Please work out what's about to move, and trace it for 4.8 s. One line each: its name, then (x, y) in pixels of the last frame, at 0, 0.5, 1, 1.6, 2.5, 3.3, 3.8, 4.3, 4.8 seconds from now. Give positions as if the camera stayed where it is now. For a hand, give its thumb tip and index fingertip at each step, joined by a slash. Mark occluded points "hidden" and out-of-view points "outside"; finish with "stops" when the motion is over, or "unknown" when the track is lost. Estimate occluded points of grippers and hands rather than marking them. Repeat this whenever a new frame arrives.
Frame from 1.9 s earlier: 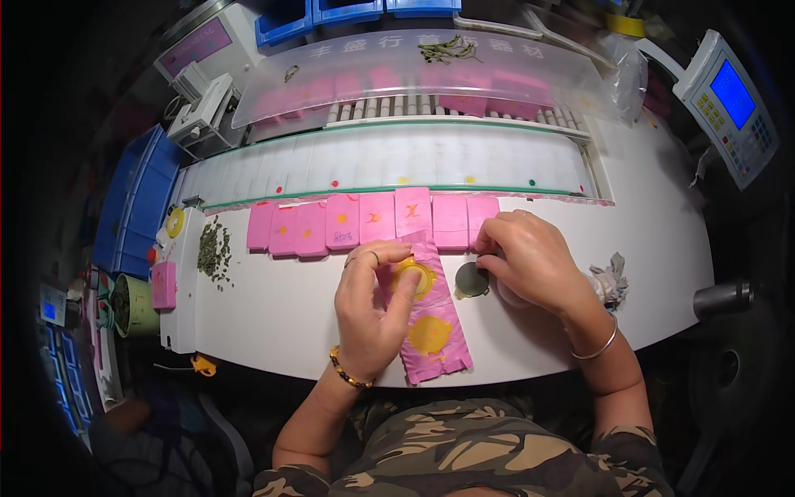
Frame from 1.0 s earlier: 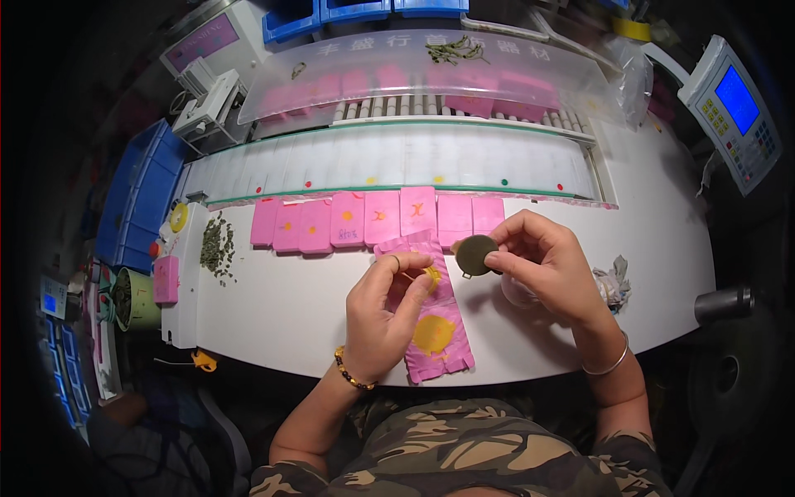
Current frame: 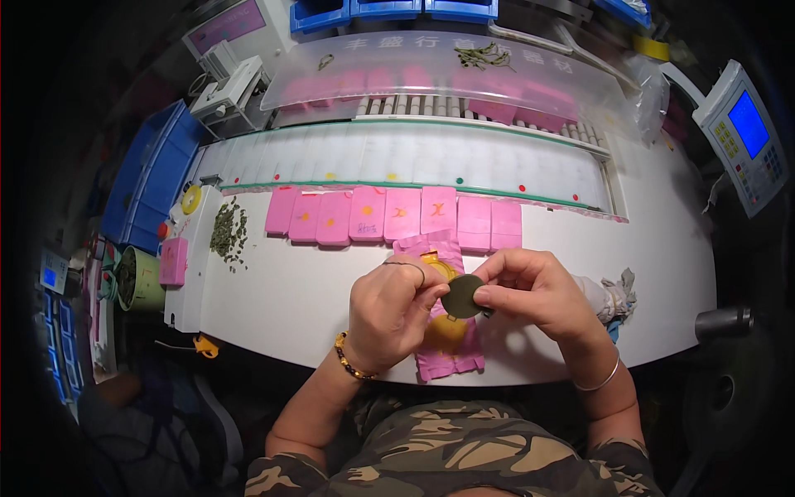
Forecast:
pink rubber mold with round yellow cavity: (440, 307) (440, 307) (440, 307) (440, 307) (440, 307) (440, 307) (441, 319) (432, 289) (436, 303)
dark green wax disc: (463, 296) (459, 295) (358, 235) hidden hidden hidden hidden hidden hidden
white cloth powder pouch: (591, 297) (591, 297) (591, 297) (591, 297) (501, 316) (481, 274) (525, 283) (604, 276) (604, 276)
thin dark rubber band: (406, 265) (353, 238) hidden hidden (391, 368) (389, 366) (392, 369) (372, 255) (387, 270)
left hand: (441, 281)/(429, 284) (396, 263)/(389, 239) (336, 238)/(340, 258) (390, 327)/(372, 288) (418, 376)/(427, 365) (422, 382)/(425, 368) (425, 386)/(428, 376) (433, 308)/(403, 249) (441, 335)/(415, 273)
right hand: (479, 293)/(473, 283) (471, 295)/(458, 289) (467, 276)/(454, 247) (547, 306)/(553, 266) (492, 349)/(453, 318) (481, 305)/(440, 273) (526, 304)/(490, 264) (511, 325)/(514, 264) (454, 315)/(463, 264)

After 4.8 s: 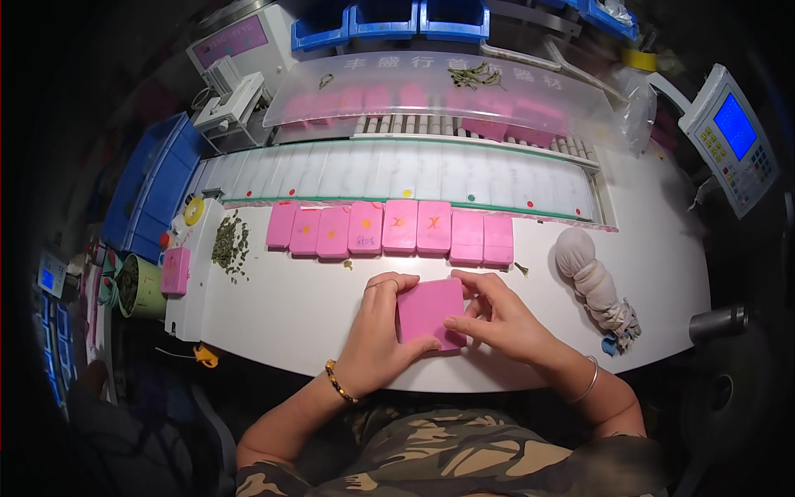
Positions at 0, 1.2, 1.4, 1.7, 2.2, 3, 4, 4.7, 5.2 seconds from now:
pink rubber mold with round yellow cavity: (431, 313) (473, 305) (457, 270) (505, 285) (505, 300) (516, 282) (318, 152) (266, 120) (266, 120)
thin dark rubber band: (384, 282) (402, 289) (379, 270) (457, 281) (441, 285) (503, 292) hidden hidden hidden
left hand: (437, 344)/(411, 284) (460, 328)/(443, 294) (456, 297)/(428, 264) (510, 322)/(499, 278) (455, 308)/(470, 249) (428, 299)/(407, 257) (323, 168)/(303, 155) (390, 245)/(379, 203) (402, 313)/(394, 270)
right hand: (449, 325)/(457, 276) (477, 338)/(484, 288) (469, 330)/(523, 254) (450, 329)/(520, 250) (496, 325)/(500, 293) (534, 286)/(523, 250) (685, 239)/(688, 215) (727, 200)/(733, 188) (735, 200)/(735, 192)

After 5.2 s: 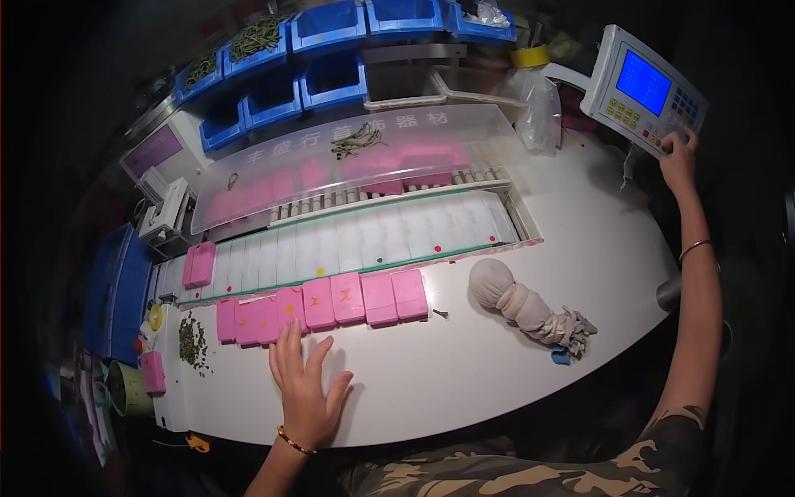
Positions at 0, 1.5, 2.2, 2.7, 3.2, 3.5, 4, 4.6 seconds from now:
pink rubber mold with round yellow cavity: (427, 165) (432, 311) (369, 388) (390, 379) (378, 391) (377, 378) (391, 376) (399, 378)
dark green wax disc: hidden hidden hidden hidden hidden (393, 387) (411, 371) (391, 364)
left hand: (344, 379)/(325, 344) (407, 400)/(379, 355) (383, 396)/(373, 371) (382, 402)/(378, 373) (380, 396)/(390, 370) (343, 352)/(365, 355) (362, 380)/(348, 343) (377, 372)/(362, 352)
right hand: (669, 156)/(667, 148) (451, 275)/(452, 291) (401, 389)/(389, 376) (417, 380)/(410, 354) (404, 398)/(393, 383) (420, 412)/(405, 401) (414, 399)/(435, 361) (408, 359)/(400, 348)

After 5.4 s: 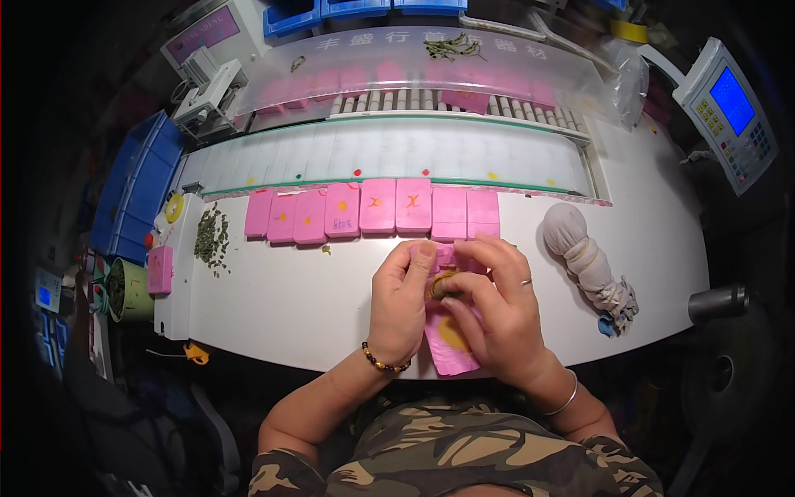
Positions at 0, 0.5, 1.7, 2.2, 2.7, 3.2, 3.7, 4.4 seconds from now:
white cloth powder pouch: (586, 262) (586, 262) (586, 262) (586, 262) (586, 262) (586, 262) (586, 262) (472, 255)
pink rubber mold with round yellow cavity: (451, 311) (459, 287) (460, 309) (457, 292) (451, 283) (437, 279) stops
dark green wax disc: (442, 287) (513, 252) hidden hidden hidden hidden hidden hidden
left hand: (424, 246)/(443, 250) (438, 278)/(427, 258) (269, 200)/(271, 169) (464, 332)/(448, 271) (449, 292)/(452, 261) (427, 283)/(415, 226) (433, 345)/(414, 225) (430, 341)/(389, 220)
right hand: (453, 303)/(454, 281) (518, 272)/(544, 252) (488, 312)/(500, 287) (474, 348)/(496, 286) (466, 327)/(472, 291) (470, 352)/(477, 341) (596, 274)/(596, 229) (483, 283)/(440, 262)

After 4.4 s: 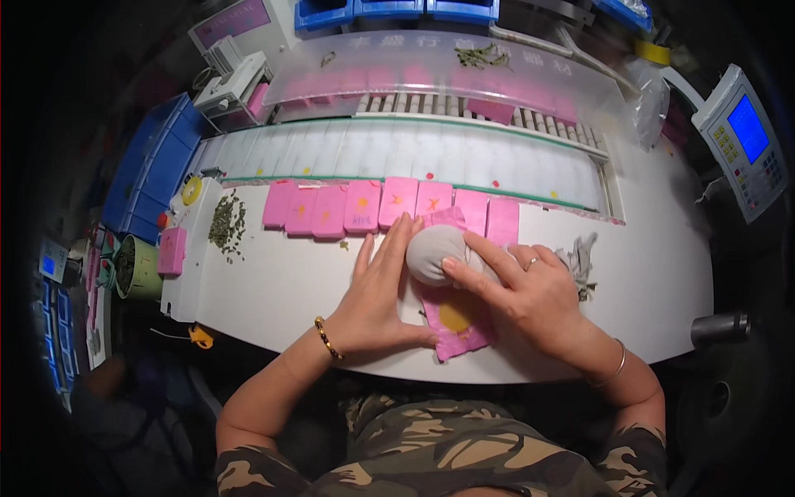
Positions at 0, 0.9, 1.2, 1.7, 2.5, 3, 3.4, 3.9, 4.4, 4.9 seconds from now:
white cloth powder pouch: (487, 263) (521, 315) (515, 323) (594, 275) stops
pink rubber mold with round yellow cavity: (450, 292) (450, 292) (450, 292) (446, 259) (472, 299) (460, 305) (452, 332) (446, 332) (301, 144) (259, 138)
left hand: (437, 344)/(408, 223) (431, 337)/(411, 220) (434, 336)/(413, 226) (432, 324)/(411, 243) (451, 313)/(452, 286) (451, 298)/(451, 270) (449, 323)/(460, 296) (422, 384)/(478, 307) (318, 162)/(295, 146) (375, 174)/(357, 144)
right hand: (494, 292)/(455, 268) (532, 342)/(494, 324) (524, 345)/(493, 321) (533, 311)/(542, 241) (497, 312)/(495, 285) (487, 329)/(494, 302) (486, 360)/(520, 342) (511, 313)/(529, 276) (523, 269)/(539, 218) (500, 255)/(505, 192)

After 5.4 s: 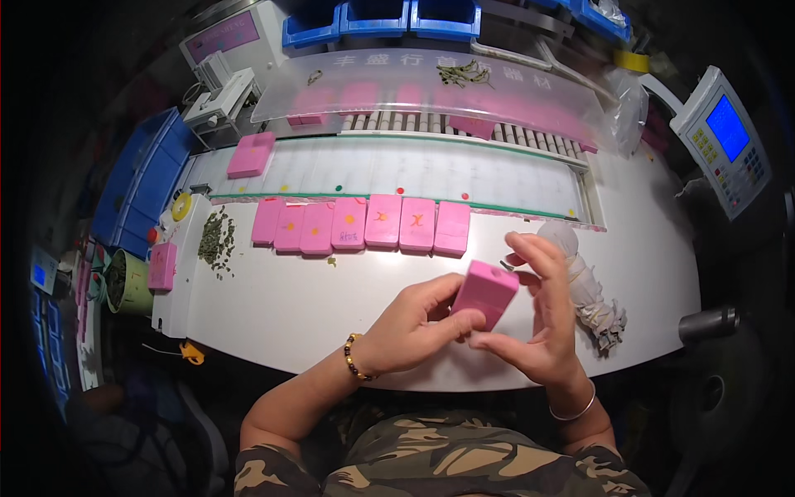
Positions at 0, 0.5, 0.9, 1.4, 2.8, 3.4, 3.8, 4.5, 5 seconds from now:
small pink mold with blue cavity: (486, 296) (488, 308) (492, 313) (487, 306) (471, 306) (429, 298) (439, 320) (438, 341) (446, 348)
small branched green wax casting: hidden hidden hidden hidden (450, 306) (425, 274) (440, 314) (492, 274) (466, 290)
left hand: (479, 319)/(487, 296) (477, 336)/(459, 307) (473, 345)/(466, 335) (456, 299)/(463, 329) (469, 338)/(443, 270) (401, 238)/(436, 254) (424, 263)/(447, 286) (436, 262)/(466, 279) (462, 299)/(470, 291)
right hand: (481, 323)/(509, 244) (477, 325)/(476, 263) (480, 321)/(463, 286) (521, 280)/(463, 279) (493, 323)/(493, 263) (440, 361)/(444, 340) (458, 316)/(456, 294) (505, 278)/(512, 278) (475, 311)/(482, 302)

